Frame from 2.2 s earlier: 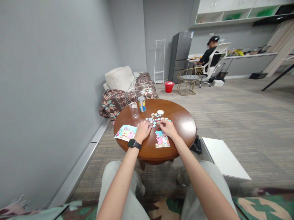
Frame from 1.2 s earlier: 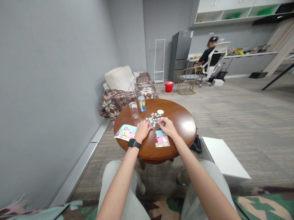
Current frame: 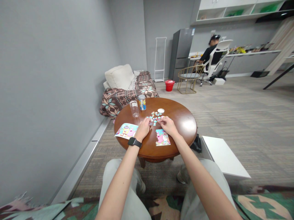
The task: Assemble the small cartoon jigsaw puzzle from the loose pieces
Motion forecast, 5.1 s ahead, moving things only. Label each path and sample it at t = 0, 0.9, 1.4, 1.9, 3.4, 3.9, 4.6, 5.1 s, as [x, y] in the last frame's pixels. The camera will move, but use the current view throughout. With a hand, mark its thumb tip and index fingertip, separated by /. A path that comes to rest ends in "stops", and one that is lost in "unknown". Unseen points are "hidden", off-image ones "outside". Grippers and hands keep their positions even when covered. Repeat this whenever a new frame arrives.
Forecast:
right hand: [161, 123]/[158, 123] [161, 123]/[158, 123] [160, 122]/[160, 120] [160, 122]/[157, 121] [165, 127]/[162, 119] [164, 126]/[162, 116] [165, 123]/[162, 119] [164, 124]/[159, 124]

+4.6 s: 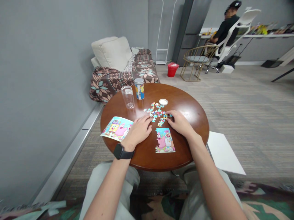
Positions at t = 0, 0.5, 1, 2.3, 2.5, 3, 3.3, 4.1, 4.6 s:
small yellow-green jigsaw piece: [160, 124] [160, 124] [160, 124] [155, 119] [155, 119] [155, 120] stops
left hand: [150, 125]/[153, 120] [151, 125]/[154, 120] [159, 129]/[158, 122] [155, 126]/[156, 124] [156, 126]/[156, 124] [156, 128]/[157, 124] [156, 128]/[157, 124] [157, 130]/[159, 125] [158, 131]/[159, 127]
right hand: [168, 118]/[164, 113] [166, 120]/[160, 120] [166, 119]/[161, 116] [164, 121]/[159, 123] [163, 121]/[160, 123] [163, 122]/[158, 123] [163, 122]/[158, 123] [166, 121]/[162, 122] [167, 119]/[163, 120]

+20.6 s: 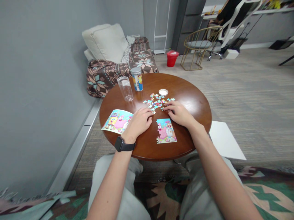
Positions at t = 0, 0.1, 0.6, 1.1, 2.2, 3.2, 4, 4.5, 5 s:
right hand: [169, 111]/[161, 111] [168, 110]/[161, 111] [164, 113]/[161, 115] [172, 108]/[168, 104] [164, 111]/[159, 105] [167, 106]/[162, 110] [164, 110]/[161, 112] [164, 112]/[160, 110] [165, 112]/[162, 112]

